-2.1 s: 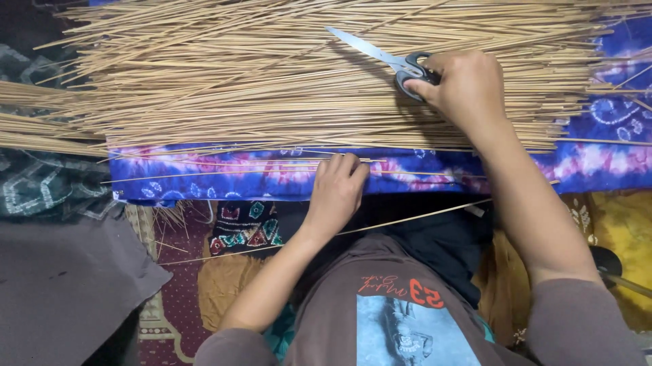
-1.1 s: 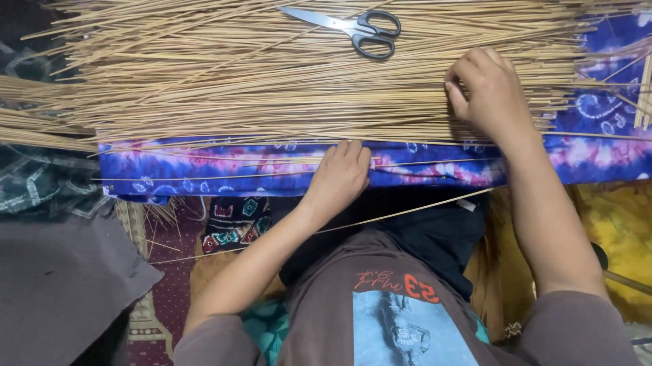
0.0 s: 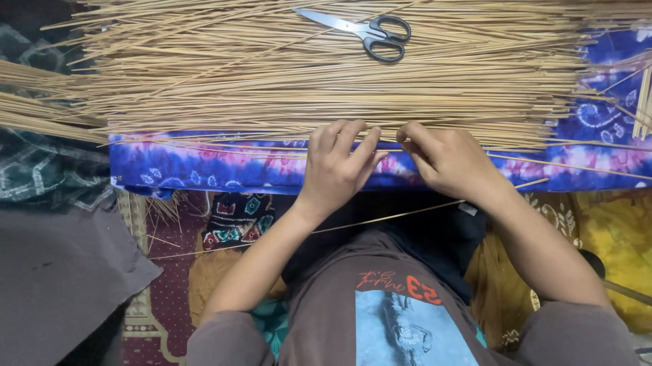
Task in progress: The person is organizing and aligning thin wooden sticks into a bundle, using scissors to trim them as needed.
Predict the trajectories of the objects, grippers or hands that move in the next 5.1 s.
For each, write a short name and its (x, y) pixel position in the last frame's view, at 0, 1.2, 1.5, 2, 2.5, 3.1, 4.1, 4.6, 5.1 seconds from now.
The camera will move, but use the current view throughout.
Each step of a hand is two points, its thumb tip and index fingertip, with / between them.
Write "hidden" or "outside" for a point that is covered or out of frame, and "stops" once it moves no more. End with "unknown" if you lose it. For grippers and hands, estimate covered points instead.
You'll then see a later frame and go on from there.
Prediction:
long thin wooden stick: (397, 150) (349, 153) (364, 148) (319, 150) (296, 141) (294, 135) (277, 138) (276, 136) hidden
left hand: (384, 151)/(378, 133) (339, 149)/(326, 161) (362, 147)/(347, 155) (415, 151)/(397, 157) (384, 140)/(362, 147) (379, 136)/(365, 147) (361, 146)/(357, 150) stops
right hand: (407, 152)/(404, 140) outside/(634, 113) outside/(602, 102) (554, 131)/(510, 96) (541, 159)/(530, 151) (496, 144)/(496, 150) (456, 147)/(453, 149) (452, 145)/(454, 150) (431, 78)/(435, 63)

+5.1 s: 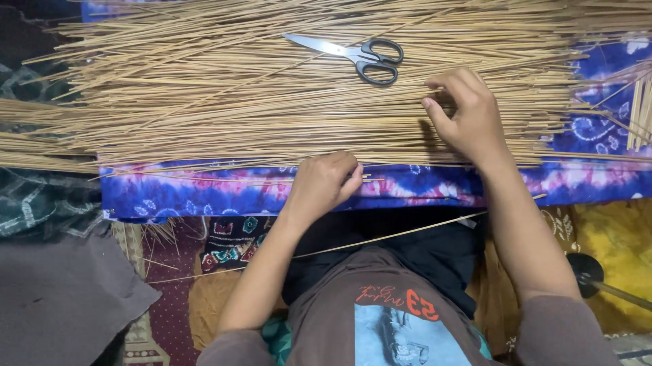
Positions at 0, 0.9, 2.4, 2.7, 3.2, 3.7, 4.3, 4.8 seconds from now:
black-handled scissors: (352, 54) (490, 169) (399, 189) (421, 164) (412, 79) (406, 78) stops
slender tapered wooden stick: (244, 181) (244, 181) (244, 181) (244, 181) (244, 181) (241, 188) (232, 194) (211, 202)
short wooden stick: (351, 178) (351, 178) (351, 178) (351, 178) (351, 178) (321, 186) (283, 195) (279, 198)
left hand: (361, 171)/(350, 176) (363, 169)/(353, 176) (337, 173)/(333, 174) (338, 187)/(338, 184) (339, 188)/(341, 181) (341, 188)/(342, 183) (344, 196)/(341, 189) (347, 191)/(343, 191)
right hand: (424, 100)/(428, 86) (462, 217)/(446, 193) (389, 203)/(397, 224) (408, 176)/(418, 200) (422, 102)/(433, 98) (404, 157)/(402, 153) (356, 193)/(356, 188) (358, 192)/(354, 192)

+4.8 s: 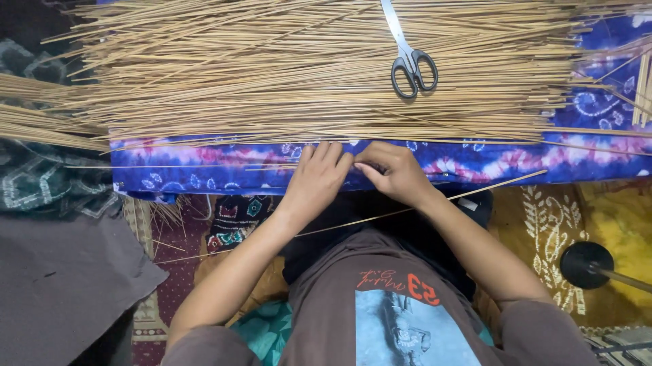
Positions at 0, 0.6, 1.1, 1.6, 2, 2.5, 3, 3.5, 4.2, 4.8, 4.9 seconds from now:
slender tapered wooden stick: (214, 167) (251, 171) (251, 159) (236, 151) (204, 140) (190, 131) (189, 133) (301, 72) (413, 47) outside outside
short wooden stick: (280, 168) (306, 175) (306, 175) (306, 175) (333, 154) (338, 157) (343, 155) (379, 138) (441, 126) (570, 157) (587, 142)
left hand: (347, 165)/(343, 165) (381, 160)/(375, 162) (394, 173)/(394, 157) (365, 175)/(376, 169) (322, 192)/(331, 186) (321, 196)/(329, 191) (327, 203)/(333, 207) (396, 156)/(373, 146) (463, 150)/(464, 146) (501, 143)/(503, 138) (529, 140)/(532, 134)
right hand: (358, 165)/(354, 165) (425, 138)/(399, 111) (397, 167)/(394, 178) (381, 166)/(378, 168) (369, 162)/(364, 163) (374, 163)/(368, 169) (373, 163)/(365, 168) (408, 162)/(400, 175) (461, 169)/(449, 181) (583, 155)/(559, 156) (609, 133)/(587, 136)

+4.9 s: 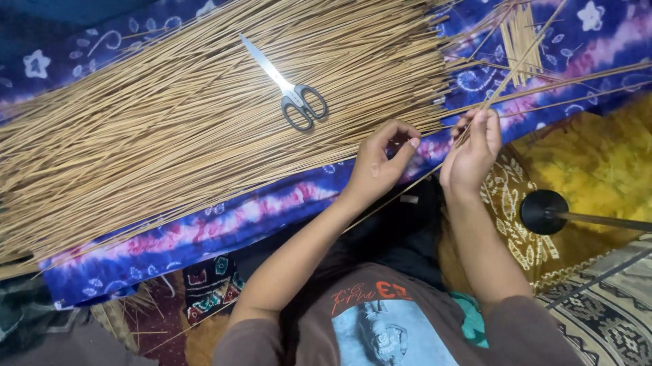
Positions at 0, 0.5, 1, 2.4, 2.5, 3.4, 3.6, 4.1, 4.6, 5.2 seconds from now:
slender tapered wooden stick: (525, 56) (550, 6) (540, 13) hidden hidden hidden hidden hidden hidden hidden
short wooden stick: (471, 124) (515, 53) (513, 17) hidden hidden hidden hidden hidden hidden hidden
left hand: (417, 140)/(418, 134) (473, 83)/(474, 80) (435, 116)/(434, 113) (210, 214)/(207, 207) (212, 215)/(209, 210) (207, 216)/(208, 216) (197, 220)/(196, 216) (239, 204)/(234, 197) (326, 165)/(326, 150) (203, 200)/(196, 190)
right hand: (485, 111)/(471, 117) (531, 38)/(525, 35) (550, 22)/(533, 25) (239, 203)/(236, 195) (242, 206)/(239, 199) (243, 201)/(244, 199) (254, 193)/(253, 191) (375, 152)/(367, 144) (429, 141)/(427, 137) (388, 136)/(386, 135)

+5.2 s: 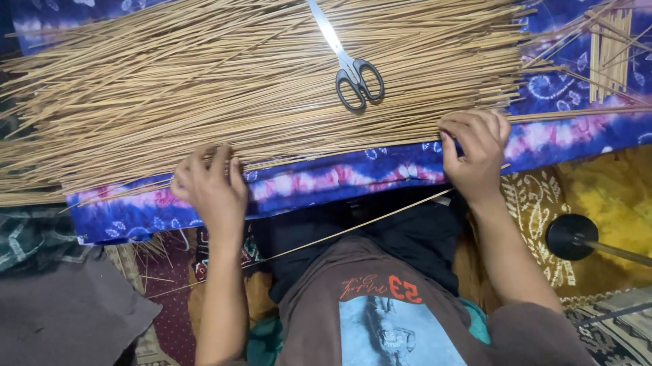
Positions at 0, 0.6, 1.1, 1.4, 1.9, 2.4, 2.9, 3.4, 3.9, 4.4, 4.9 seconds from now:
black-handled scissors: (345, 62) (345, 62) (345, 62) (345, 62) (345, 62) (345, 62) (345, 62) (348, 62) (581, 52) outside outside
long thick wooden stick: (535, 117) (535, 117) (560, 119) (570, 116) (538, 126) (510, 113) hidden hidden hidden hidden hidden
left hand: (235, 162)/(229, 149) (540, 141)/(545, 133) (551, 113)/(553, 113) (552, 108)/(557, 108) (536, 122)/(532, 123) (362, 159)/(379, 140) (304, 142)/(303, 136) (309, 128)/(302, 117) (515, 75)/(517, 51) (585, 23)/(583, 27) (614, 79)/(642, 54)
right hand: (440, 129)/(439, 127) (632, 144)/(638, 130) outside outside outside (557, 105)/(560, 94) (365, 100)/(376, 95) (351, 97)/(374, 99) (550, 87)/(567, 100) (632, 83)/(636, 106) outside

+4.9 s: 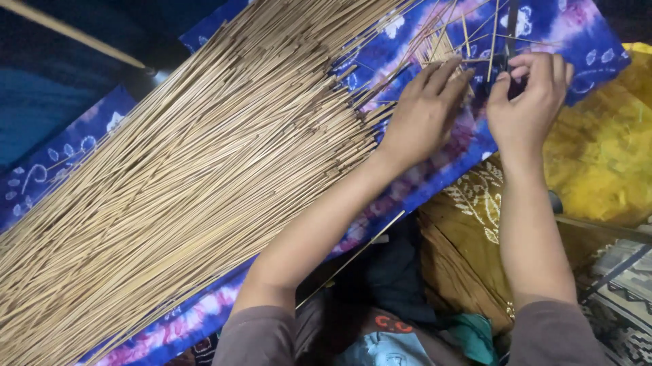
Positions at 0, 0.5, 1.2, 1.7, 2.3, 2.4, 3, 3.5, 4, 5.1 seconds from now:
black-handled scissors: (510, 49) (505, 63) hidden hidden hidden hidden hidden hidden hidden hidden
long thin wooden stick: (336, 272) (336, 272) (336, 272) (340, 272) (277, 217) (274, 221) (247, 249) hidden hidden hidden
left hand: (460, 97)/(470, 69) (284, 190)/(278, 169) (224, 285)/(197, 268) (300, 321)/(301, 321) (199, 308)/(195, 299) (203, 302)/(199, 296) (206, 299)/(203, 295) (206, 287)/(199, 291) (178, 298)/(166, 303) (239, 270)/(233, 275)
right hand: (514, 81)/(516, 72) (416, 87)/(408, 53) (272, 252)/(252, 227) (343, 292)/(344, 289) (312, 236)/(308, 232) (301, 238)/(300, 233) (290, 236)/(293, 232) (292, 237)/(296, 228) (299, 220)/(303, 223) (285, 248)/(279, 240)

